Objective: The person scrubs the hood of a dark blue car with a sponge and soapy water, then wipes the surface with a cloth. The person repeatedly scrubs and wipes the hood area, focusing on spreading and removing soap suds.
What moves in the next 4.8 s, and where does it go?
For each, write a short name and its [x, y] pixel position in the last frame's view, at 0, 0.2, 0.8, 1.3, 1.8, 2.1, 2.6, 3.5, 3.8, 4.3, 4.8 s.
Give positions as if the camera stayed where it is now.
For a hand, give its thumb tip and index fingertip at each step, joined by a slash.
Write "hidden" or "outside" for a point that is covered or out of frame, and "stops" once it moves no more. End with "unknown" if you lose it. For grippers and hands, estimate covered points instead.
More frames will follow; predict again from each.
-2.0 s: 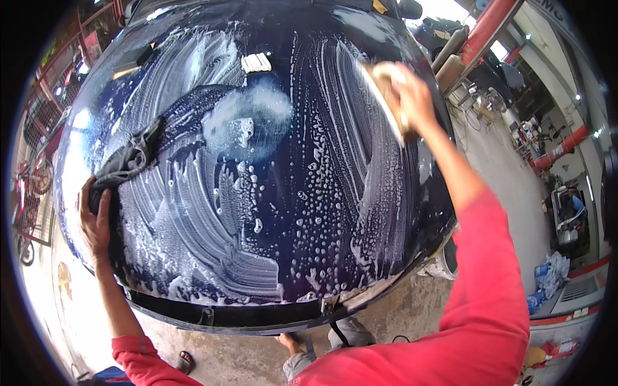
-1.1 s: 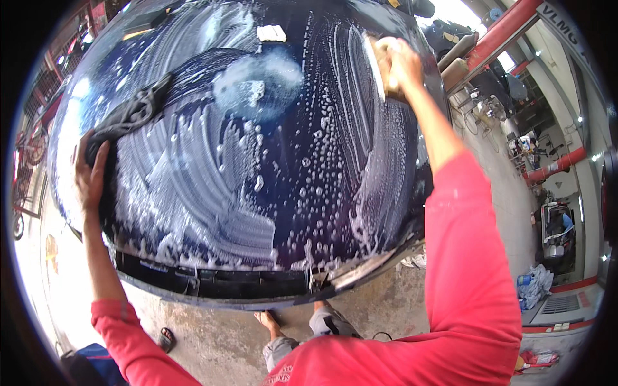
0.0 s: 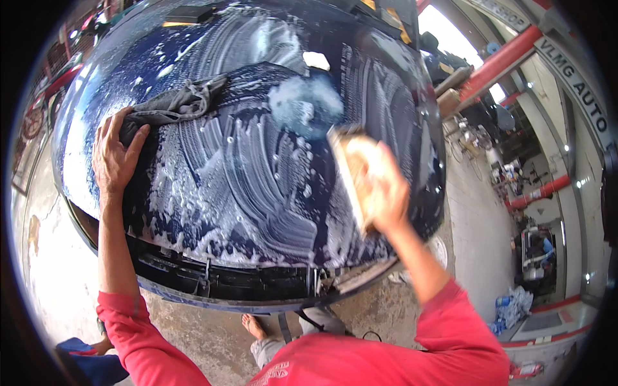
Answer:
wooden hand sanding block: [353, 179] [368, 72] [372, 120] [367, 230] [374, 111] [379, 211] [371, 115] [435, 219] [443, 210] [409, 229] [122, 276]
dark gray cloth: [172, 105] [169, 105] [173, 106] [168, 105] [162, 108] [163, 107] [161, 105] [256, 162] [395, 176] [434, 185] [340, 135]
left hand: [142, 127]/[129, 108] [140, 127]/[126, 108] [136, 127]/[125, 108] [136, 124]/[126, 105] [130, 126]/[120, 109] [132, 125]/[123, 110] [130, 122]/[121, 108] [321, 181]/[288, 155] [444, 168]/[423, 157] [399, 230]/[414, 197] [118, 286]/[99, 276]
right hand: [374, 174]/[383, 147] [374, 56]/[371, 53] [386, 106]/[384, 92] [387, 243]/[394, 214] [382, 97]/[385, 88] [391, 222]/[401, 196] [379, 100]/[383, 92] [447, 218]/[446, 210] [458, 206]/[444, 196] [434, 217]/[451, 177] [316, 147]/[357, 107]

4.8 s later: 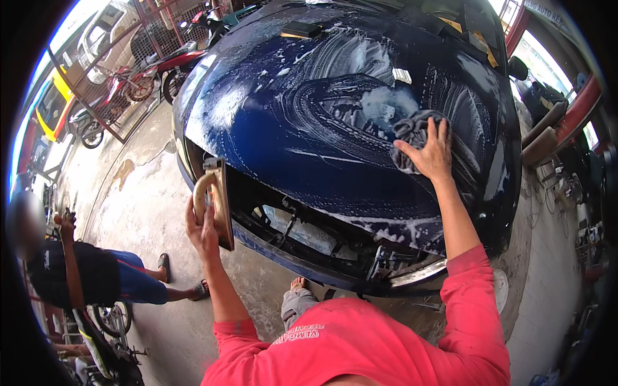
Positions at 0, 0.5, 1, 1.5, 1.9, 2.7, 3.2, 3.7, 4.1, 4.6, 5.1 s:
wooden hand sanding block: [215, 203] [206, 220] [217, 164] [232, 133] stops
dark gray cloth: [417, 138] [237, 124] [404, 158] [442, 166] stops
left hand: [209, 207]/[196, 197] [198, 225]/[187, 214] [208, 163]/[197, 149] [228, 129]/[219, 121] [227, 128]/[218, 120] stops
right hand: [397, 145]/[435, 118] [237, 138]/[245, 108] [408, 167]/[425, 144] [312, 110]/[344, 86] [262, 127]/[275, 98] [301, 86]/[331, 63] [279, 156]/[288, 120] [295, 85]/[321, 65] [295, 149]/[319, 116] [343, 179]/[381, 149] [270, 185]/[285, 142]

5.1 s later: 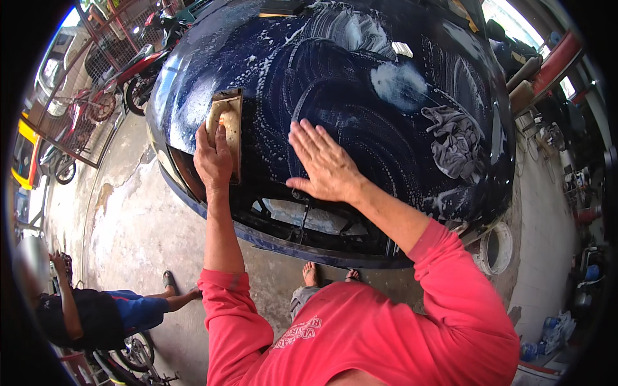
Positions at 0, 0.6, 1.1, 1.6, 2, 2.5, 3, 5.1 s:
wooden hand sanding block: [226, 132] [321, 157] [350, 187] [336, 172] [319, 68] [312, 55] [313, 88] [353, 154]
dark gray cloth: [457, 142] [447, 137] [439, 122] [464, 119] [463, 120] [461, 117] [460, 120] [472, 119]
left hand: [219, 126]/[206, 121] [316, 163]/[305, 139] [336, 190]/[343, 167] [323, 171]/[318, 148] [321, 47]/[311, 36] [313, 36]/[307, 27] [314, 73]/[316, 58] [335, 142]/[343, 118]
right hand: [288, 183]/[294, 132] [438, 145]/[449, 116] [445, 101]/[450, 99] [468, 117]/[470, 98] [469, 117]/[471, 103] [471, 113]/[473, 104] [460, 126]/[475, 114] [467, 115]/[480, 101]

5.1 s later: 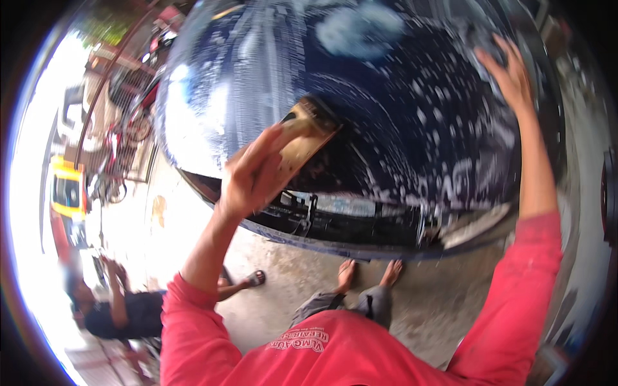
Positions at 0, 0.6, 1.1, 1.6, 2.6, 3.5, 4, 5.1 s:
wooden hand sanding block: [297, 145] [314, 121] [302, 92] [250, 140] [309, 123] [230, 78] [343, 186] [255, 283]
dark gray cloth: [488, 53] [494, 48] [437, 21] [482, 42] [469, 20] stops
left hand: [269, 138]/[266, 108] [299, 120]/[289, 92] [296, 86]/[287, 59] [236, 136]/[233, 109] [298, 120]/[291, 86] [228, 76]/[228, 55] [364, 201]/[373, 164] [270, 317]/[271, 316]
right hand: [479, 48]/[495, 27] [484, 64]/[502, 46] [425, 24]/[438, 22] [455, 58]/[463, 18] [457, 30]/outside [453, 80]/[479, 50] [438, 75]/[468, 50] [263, 221]/[278, 178]

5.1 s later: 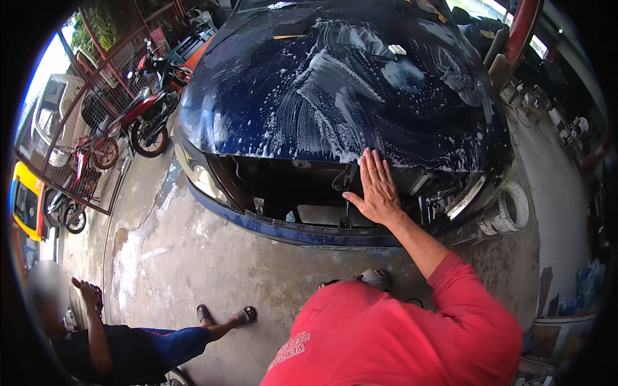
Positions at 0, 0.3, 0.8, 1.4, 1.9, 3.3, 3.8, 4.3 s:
wooden hand sanding block: [285, 292] [264, 311] [333, 353] [297, 334] [268, 324] [283, 344] [326, 358] [297, 340]
left hand: [287, 339]/[285, 339] [258, 303]/[252, 300] [323, 347]/[321, 350] [287, 332]/[286, 334] [261, 321]/[262, 324] [275, 335]/[275, 335] [323, 348]/[323, 349] [290, 333]/[289, 334]
right hand: [346, 192]/[365, 154] [296, 156]/[294, 126] [315, 154]/[298, 140] [241, 119]/[236, 103] [269, 100]/[270, 80] [309, 80]/[314, 61] [373, 104]/[376, 79] [375, 132]/[373, 103]

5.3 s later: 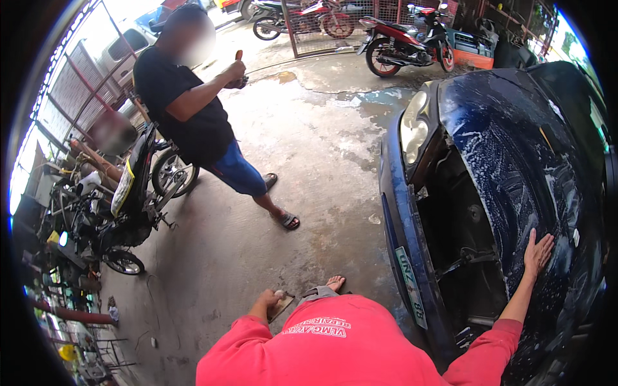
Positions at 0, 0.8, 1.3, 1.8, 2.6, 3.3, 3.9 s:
wooden hand sanding block: [280, 305] [279, 306] [285, 276] [279, 304] [266, 313] [265, 305] [464, 323]
left hand: [283, 296]/[279, 296] [285, 296]/[281, 295] [292, 267]/[290, 264] [279, 293]/[276, 293] [269, 307]/[267, 305] [277, 303]/[272, 296] [463, 322]/[473, 304]
right hand: [535, 232]/[552, 234] [513, 255]/[537, 255] [509, 259]/[533, 259] [550, 243]/[560, 235] [484, 311]/[509, 311] outside outside

